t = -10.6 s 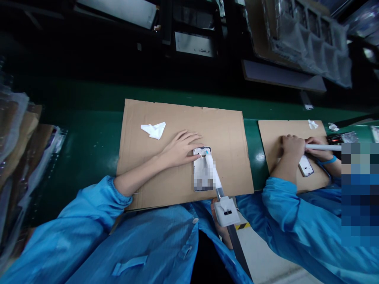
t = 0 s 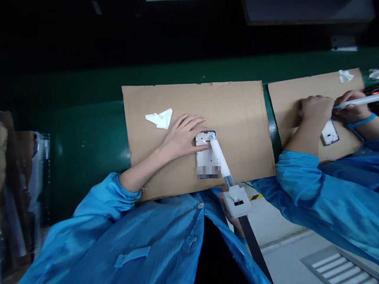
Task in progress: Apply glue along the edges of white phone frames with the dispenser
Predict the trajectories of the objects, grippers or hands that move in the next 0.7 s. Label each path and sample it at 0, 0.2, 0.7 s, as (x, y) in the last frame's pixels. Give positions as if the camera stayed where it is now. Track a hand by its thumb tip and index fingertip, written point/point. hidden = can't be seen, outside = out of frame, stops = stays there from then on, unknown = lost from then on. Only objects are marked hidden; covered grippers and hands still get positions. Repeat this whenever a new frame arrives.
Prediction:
right hand: (339, 100)/(341, 108) (340, 105)/(339, 103) (328, 102)/(335, 105)

